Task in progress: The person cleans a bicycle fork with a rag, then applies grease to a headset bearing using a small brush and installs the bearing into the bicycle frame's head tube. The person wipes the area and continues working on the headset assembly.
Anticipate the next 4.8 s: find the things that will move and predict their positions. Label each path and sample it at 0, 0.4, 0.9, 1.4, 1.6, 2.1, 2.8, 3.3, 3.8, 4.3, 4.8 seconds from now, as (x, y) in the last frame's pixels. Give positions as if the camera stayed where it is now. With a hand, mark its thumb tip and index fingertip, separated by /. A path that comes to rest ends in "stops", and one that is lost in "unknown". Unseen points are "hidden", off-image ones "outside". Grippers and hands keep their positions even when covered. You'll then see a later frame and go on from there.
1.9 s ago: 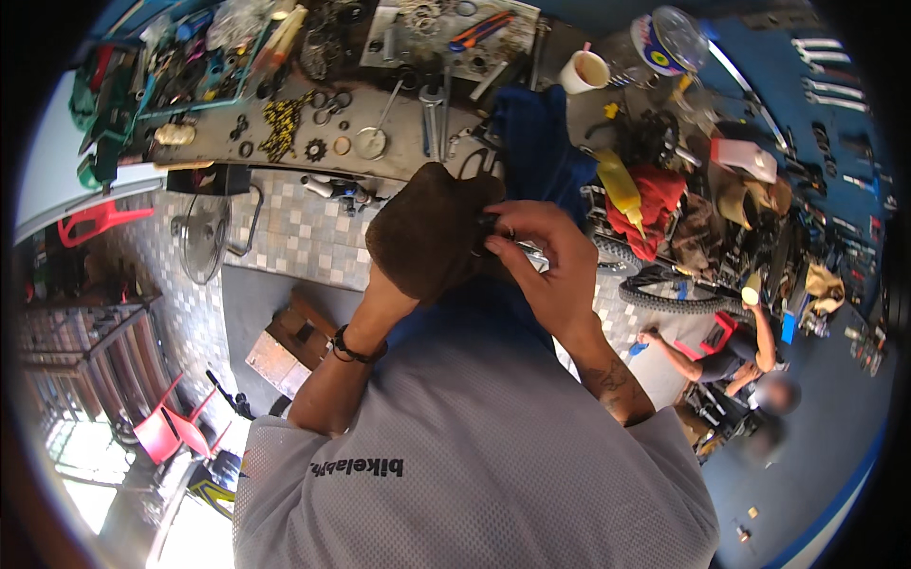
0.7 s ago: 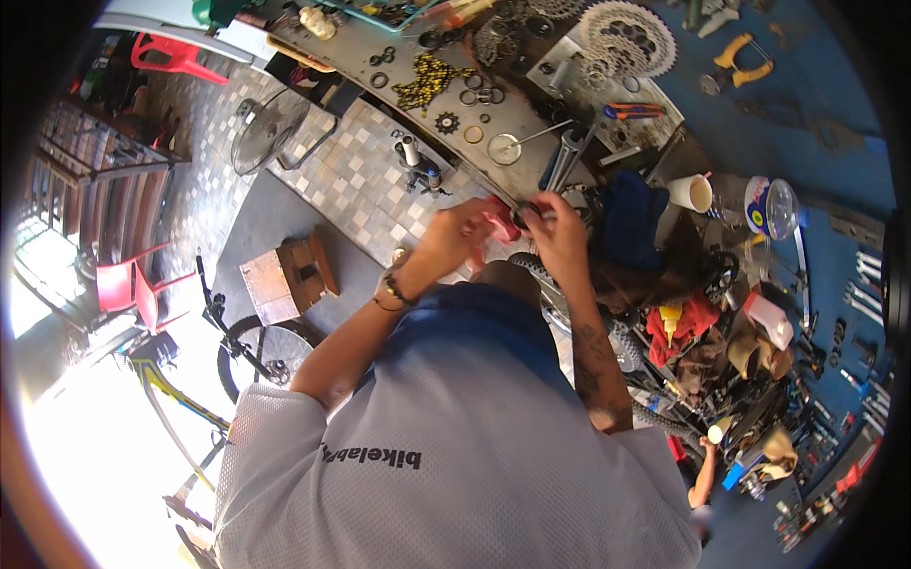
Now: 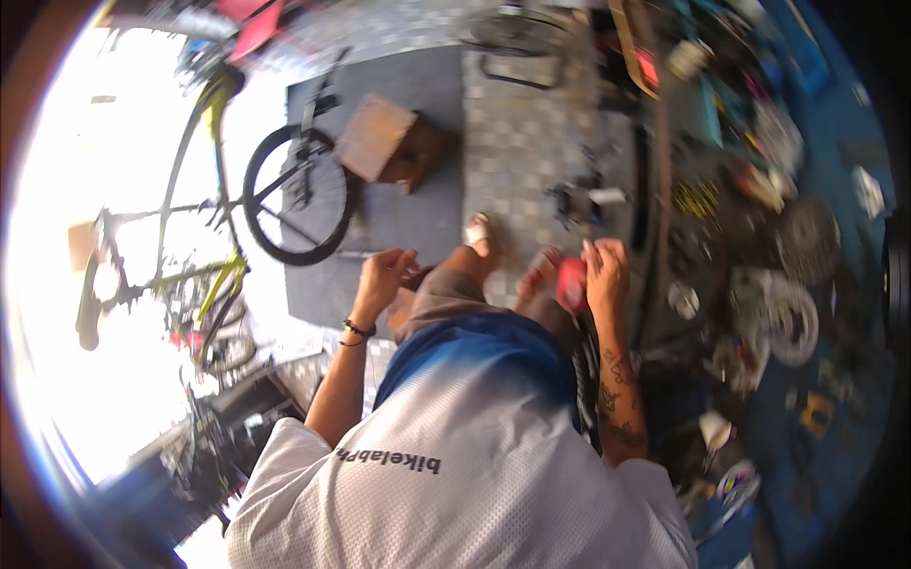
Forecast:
black suspension fork with silver steerer tube: (584, 203) (587, 204) (500, 184) (372, 233) (329, 249) (314, 239) (322, 159) (321, 118) (385, 76) (354, 98) (302, 99)
black handlebar with stem and cables: (310, 125) (310, 125) (310, 125) (310, 125) (310, 125) (354, 74) (286, 22) (239, 16) (188, 12) (194, 2) (213, 1)
left hand: (411, 257)/(414, 258) (359, 306)/(359, 302) (475, 257)/(469, 237) (406, 253)/(402, 245) (360, 267)/(357, 266) (347, 258)/(341, 262) (340, 159)/(341, 164) (337, 110)/(333, 118) (372, 74)/(376, 79) (354, 88)/(354, 94) (319, 102)/(321, 105)
right hand: (587, 251)/(597, 240) (581, 226)/(611, 223) (497, 200)/(508, 202) (410, 149)/(414, 138) (359, 106)/(351, 90) (369, 108)/(376, 98) (323, 13)/(316, 27) (265, 13)/(271, 13) outside outside outside

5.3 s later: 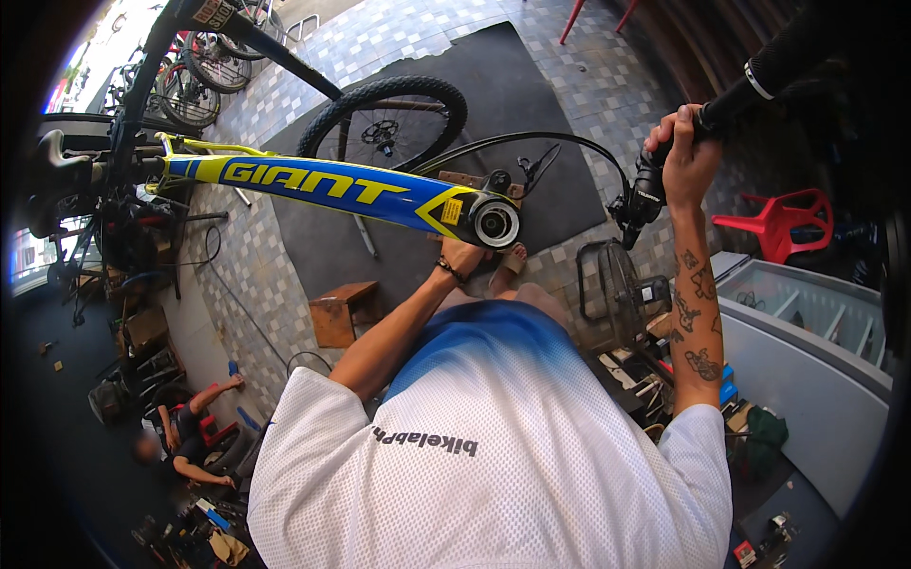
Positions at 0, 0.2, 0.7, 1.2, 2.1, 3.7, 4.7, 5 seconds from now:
black suspension fork with silver steerer tube: (497, 191) (498, 191) (498, 190) (488, 200) (473, 194) (479, 164) (483, 189) (493, 186)
black handlebar with stem and cables: (670, 145) (669, 146) (668, 148) (641, 154) (589, 264) (565, 198) stops
gold headset compression ring: hidden hidden hidden hidden hidden (496, 535) (544, 419) (561, 364)
left hand: (499, 230)/(494, 234) (505, 231)/(497, 234) (505, 232)/(495, 233) (502, 234)/(496, 237) (481, 229)/(489, 229) (504, 112)/(499, 119) (486, 189)/(498, 183) (505, 216)/(502, 213)
right hand: (681, 107)/(673, 123) (680, 109)/(672, 126) (678, 109)/(669, 124) (625, 108)/(616, 127) (577, 236)/(579, 238) (499, 552)/(500, 546) (507, 498)/(508, 494) (557, 381)/(561, 375)

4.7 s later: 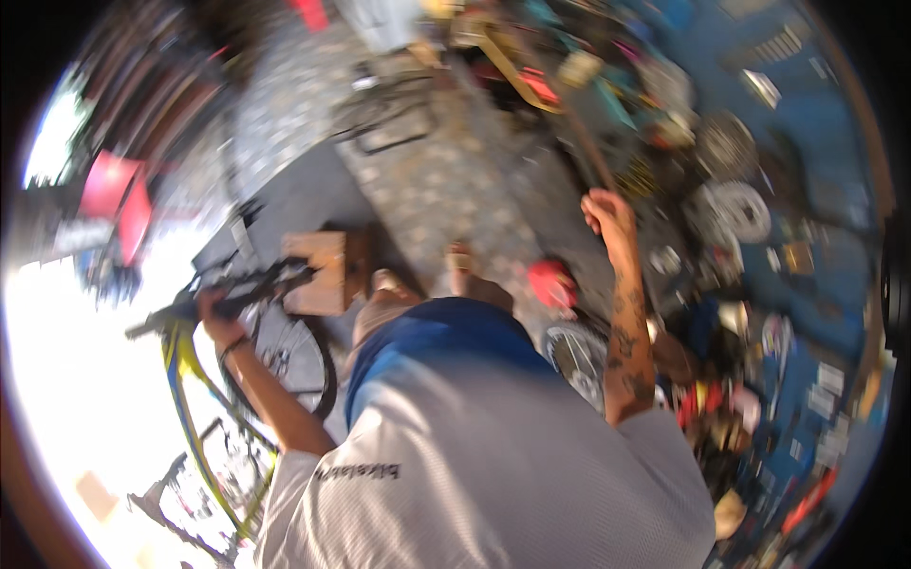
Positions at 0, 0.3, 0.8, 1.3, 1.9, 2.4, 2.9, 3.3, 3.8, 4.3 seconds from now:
black suspension fork with silver steerer tube: (228, 297) (209, 297) (213, 280) (220, 283) (221, 271) (220, 242) (223, 231) (225, 232) (232, 247) (229, 255)
gold headset compression ring: (434, 181) (356, 184) (164, 285) (182, 288) (192, 302) (194, 281) (187, 288) (197, 277) (214, 277) (214, 277)
black headset top cover ring: hidden (358, 206) (141, 303) (143, 297) (146, 287) hidden hidden hidden (161, 245) (141, 321)
left hand: (227, 295)/(220, 287) (225, 283)/(225, 285) (231, 280)/(238, 275) (237, 284)/(239, 278) (234, 277)/(232, 275) (238, 273)/(243, 269) (245, 267)/(244, 263) (246, 269)/(245, 263) (246, 277)/(251, 267) (244, 281)/(245, 266)
right hand: (589, 199)/(587, 198) (338, 195)/(341, 189) (146, 332)/(140, 321) (161, 340)/(133, 311) (167, 304)/(142, 316) (177, 298)/(157, 300) (168, 302)/(151, 313) (183, 298)/(161, 295) (150, 246)/(151, 239) (167, 329)/(146, 345)

